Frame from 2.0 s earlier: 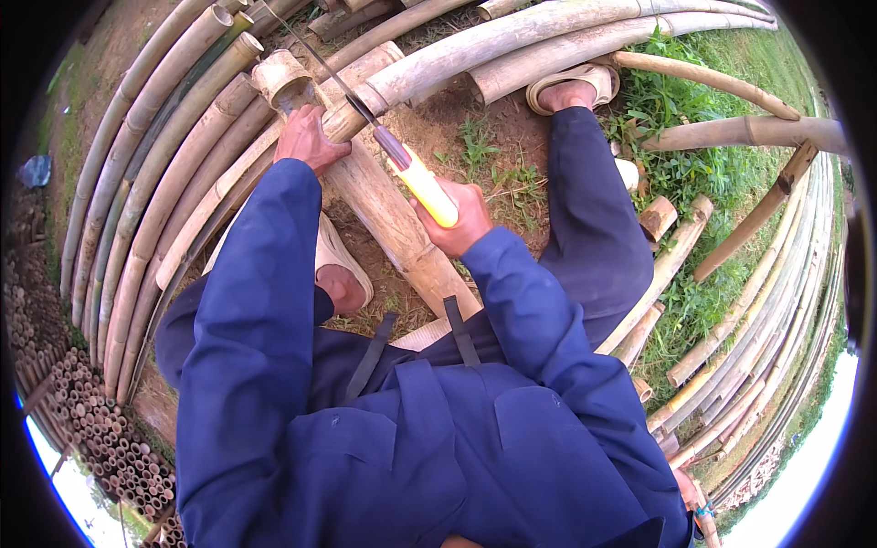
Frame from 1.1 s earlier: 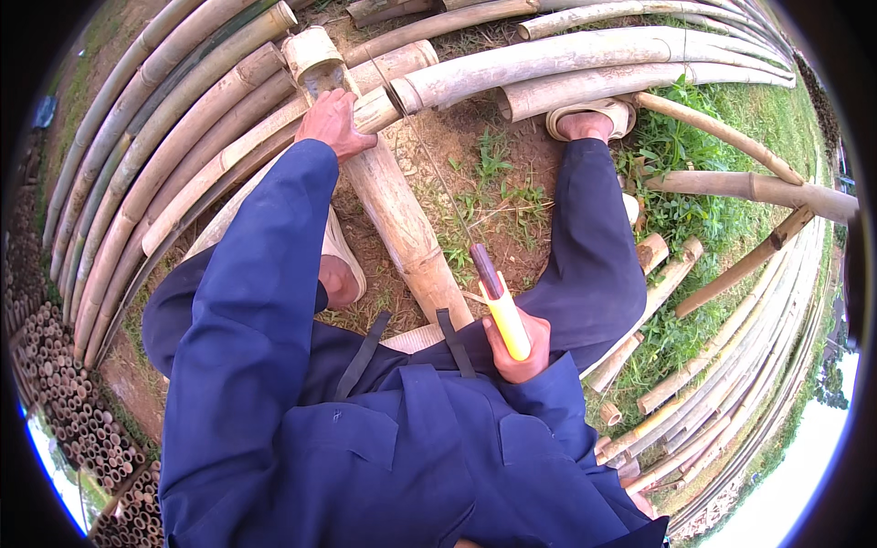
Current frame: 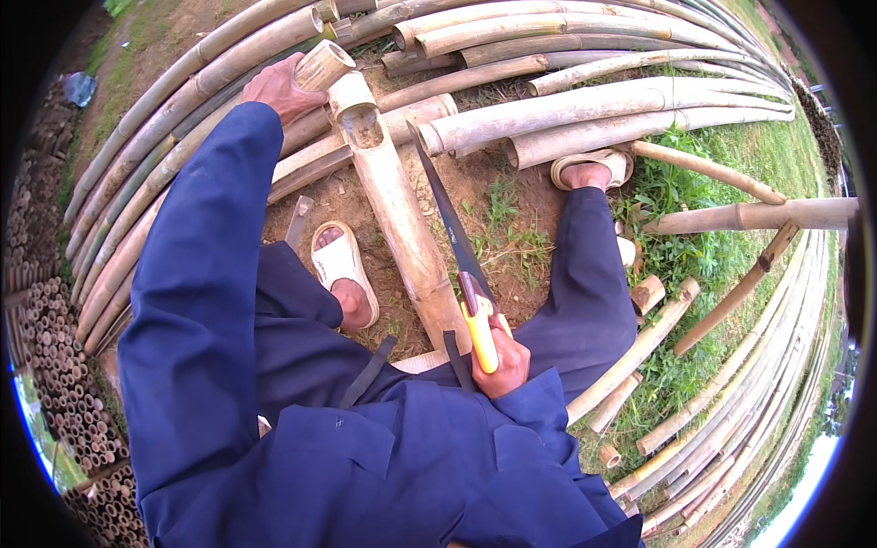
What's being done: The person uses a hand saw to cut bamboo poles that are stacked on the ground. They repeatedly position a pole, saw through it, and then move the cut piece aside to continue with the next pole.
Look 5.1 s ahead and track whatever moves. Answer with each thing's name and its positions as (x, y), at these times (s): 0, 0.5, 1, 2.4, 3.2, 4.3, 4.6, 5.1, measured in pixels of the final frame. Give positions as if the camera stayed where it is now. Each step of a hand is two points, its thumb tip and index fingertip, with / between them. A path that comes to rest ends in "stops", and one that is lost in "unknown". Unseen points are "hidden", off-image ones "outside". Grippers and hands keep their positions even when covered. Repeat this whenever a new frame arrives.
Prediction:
hand saw with yellow-orange handle: (463, 260) (466, 271) (478, 235) stops
cut length of pale bamboo: (212, 144) (214, 174) (224, 232) (489, 180) (600, 387) (611, 380) (654, 330) (654, 330)
long grey-green bamboo pole: (575, 104) (575, 104) (575, 104) (575, 104) (575, 104) (575, 104) (628, 103) (612, 102)
left hand: (323, 93)/(303, 60) (327, 108)/(318, 69) (362, 155)/(355, 118) (214, 118)/(261, 95) (579, 436)/(570, 400) (461, 241)/(475, 227) (483, 144)/(486, 110) (460, 148)/(454, 118)
right hand: (476, 342)/(479, 338) (442, 320)/(460, 286) (338, 228)/(324, 209) (639, 303)/(689, 265) (461, 511)/(480, 513) (549, 424)/(564, 420) (566, 335)/(621, 346) (566, 346)/(621, 349)

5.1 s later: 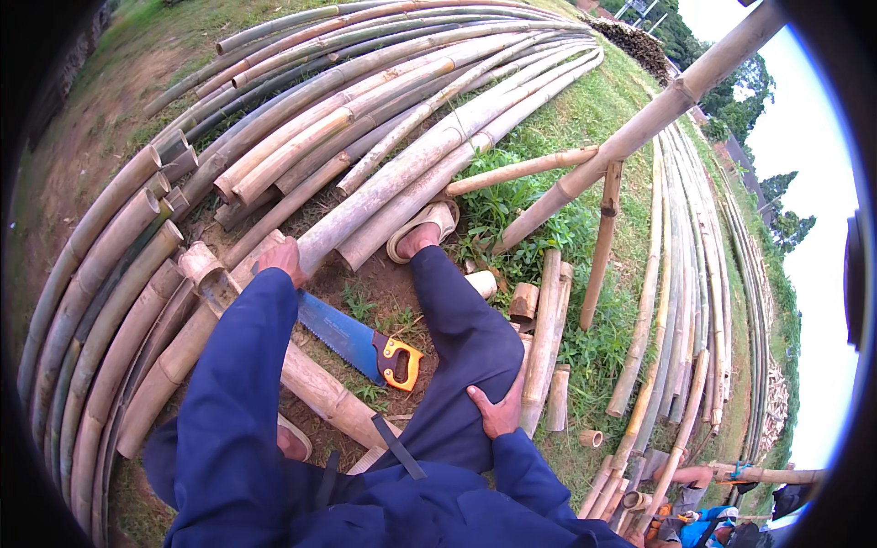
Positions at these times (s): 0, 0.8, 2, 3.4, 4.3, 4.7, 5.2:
long grey-green bamboo pole: (404, 171) (289, 228) (341, 228) (264, 316) (220, 346) (183, 408) (174, 429)
thin split bamboo measuring stick: (153, 349) (153, 349) (153, 349) (153, 349) (153, 349) (153, 349) (110, 425)
left hand: (303, 276)/(288, 252) (118, 474)/(96, 439) (317, 284)/(296, 266) (193, 369)/(172, 344) (238, 370)/(217, 343) (185, 461)/(163, 433) (160, 365)/(143, 351)

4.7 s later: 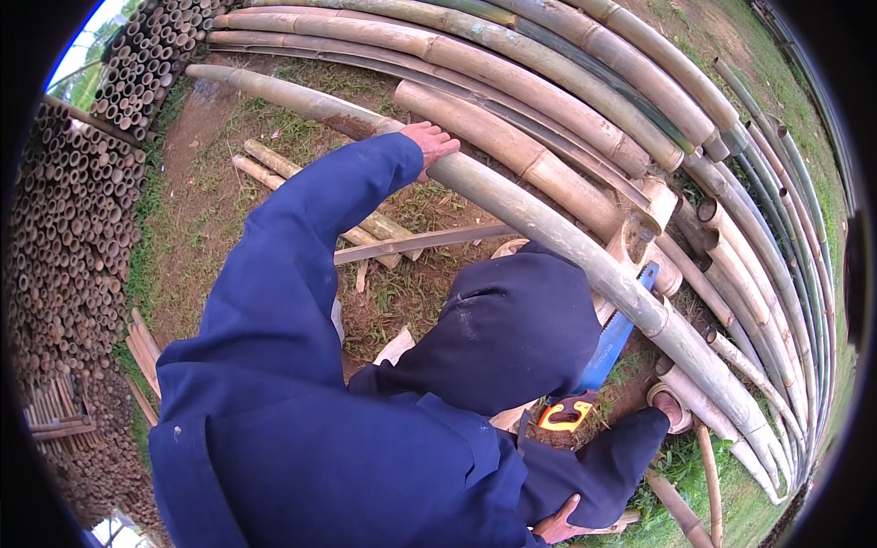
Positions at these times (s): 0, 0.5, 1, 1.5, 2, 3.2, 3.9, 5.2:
hand saw with yellow-orange handle: (603, 356) (603, 356) (603, 356) (603, 356) (603, 356) (603, 356) (603, 356) (582, 343)
long grey-green bamboo pole: (569, 244) (577, 264) (577, 264) (577, 264) (577, 264) (577, 264) (577, 264) (688, 355)
thin split bamboo measuring stick: (452, 90) (442, 92) (463, 91) (423, 141) (416, 153) (434, 142) (432, 152) (434, 149)
left hand: (418, 178)/(448, 150) (526, 141)/(533, 116) (526, 108)/(532, 100) (481, 211)/(490, 173) (441, 186)/(443, 160) (435, 152)/(430, 136) (445, 178)/(440, 141) (554, 258)/(578, 217)
right hand: (582, 493)/(600, 515) (581, 494)/(618, 520) (645, 364)/(700, 350) (600, 292)/(622, 284) (607, 306)/(627, 291) (615, 280)/(637, 268) (606, 277)/(622, 259) (572, 397)/(571, 405)

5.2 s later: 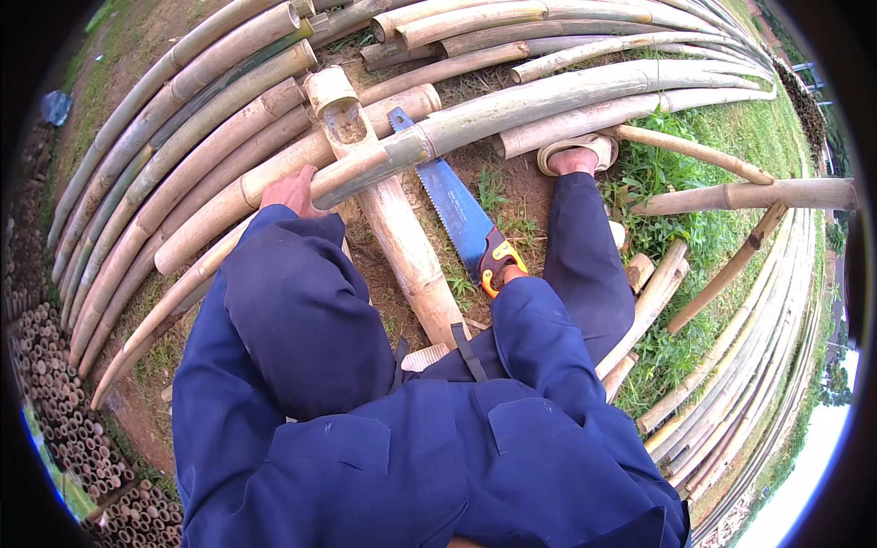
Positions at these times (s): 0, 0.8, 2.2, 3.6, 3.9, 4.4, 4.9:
hand saw with yellow-orange handle: (462, 212) (458, 208) (539, 235) (432, 230) (412, 174) (403, 165) (403, 161)
long grey-green bamboo pole: (445, 132) (438, 138) (474, 128) (415, 141) (406, 141) stops
thin split bamboo measuring stick: (212, 260) (218, 257) (232, 239) stops
left hand: (328, 214)/(309, 171) (326, 195)/(318, 171) (322, 207)/(308, 168) (329, 213)/(317, 176) stops
right hand: (508, 251)/(518, 255) (498, 259)/(507, 264) (557, 334)/(564, 330) (455, 322)/(464, 316) (435, 260)/(440, 250) (425, 241)/(434, 242) (429, 241)/(435, 242)

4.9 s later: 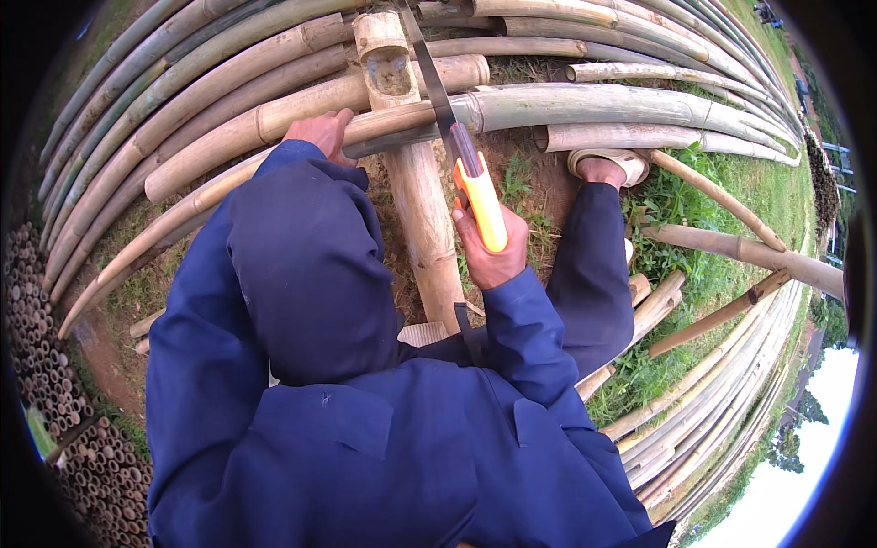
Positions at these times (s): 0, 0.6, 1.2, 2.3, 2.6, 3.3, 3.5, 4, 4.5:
hand saw with yellow-orange handle: (451, 130) (455, 160) (446, 126) (454, 143) (461, 170) (455, 150) (474, 239) stops
thin split bamboo measuring stick: (236, 178) (230, 182) (226, 182) (216, 155) stops
left hand: (350, 163)/(344, 123) (346, 161)/(341, 119) (342, 150)/(330, 120) (330, 166)/(313, 133) (337, 172)/(314, 136) (334, 170)/(317, 130) stops
right hand: (458, 220)/(463, 221) (460, 253)/(466, 250) (455, 220)/(458, 210) (464, 248)/(467, 235) (468, 280)/(471, 264) (460, 247)/(464, 239) (480, 334)/(487, 309) (482, 343)/(488, 317) (483, 336)/(489, 308)

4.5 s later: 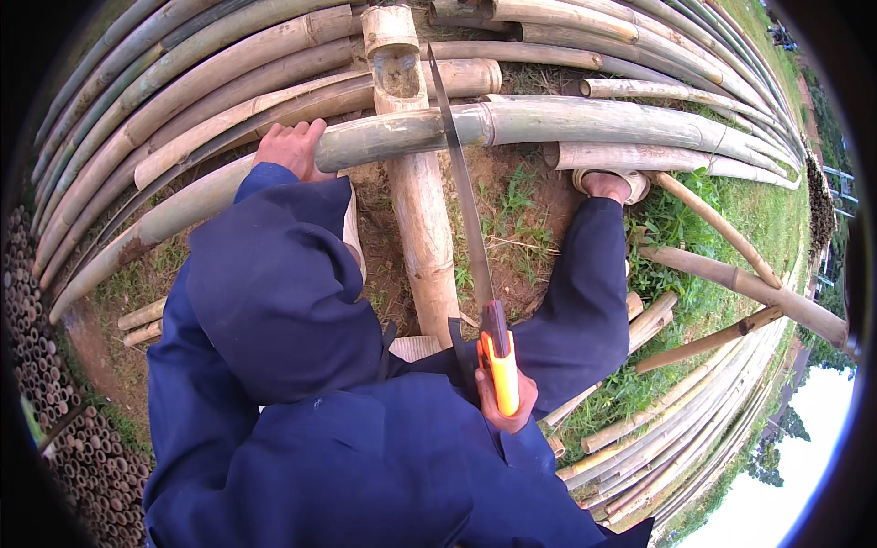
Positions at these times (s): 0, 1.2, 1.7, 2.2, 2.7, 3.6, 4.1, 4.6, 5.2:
hand saw with yellow-orange handle: (478, 260) (465, 156) (468, 167) (469, 179) (468, 179) (490, 147) (497, 155) (499, 165) (504, 231)
long grey-green bamboo pole: (470, 125) (474, 121) (473, 120) (474, 121) (473, 119) (466, 131) (494, 119) stops
left hand: (334, 175)/(320, 132) (335, 169)/(326, 128) (334, 167)/(322, 126) (332, 169)/(321, 124) (328, 165)/(321, 125) (353, 168)/(342, 128) (353, 159)/(349, 121) (354, 159)/(347, 123) (351, 162)/(342, 125)
right hand: (481, 357)/(489, 330) (466, 260)/(472, 257) (467, 271)/(472, 266) (466, 281)/(472, 278) (465, 283)/(471, 271) (496, 237)/(502, 217) (496, 265)/(503, 250) (498, 276)/(502, 268) (502, 329)/(512, 308)

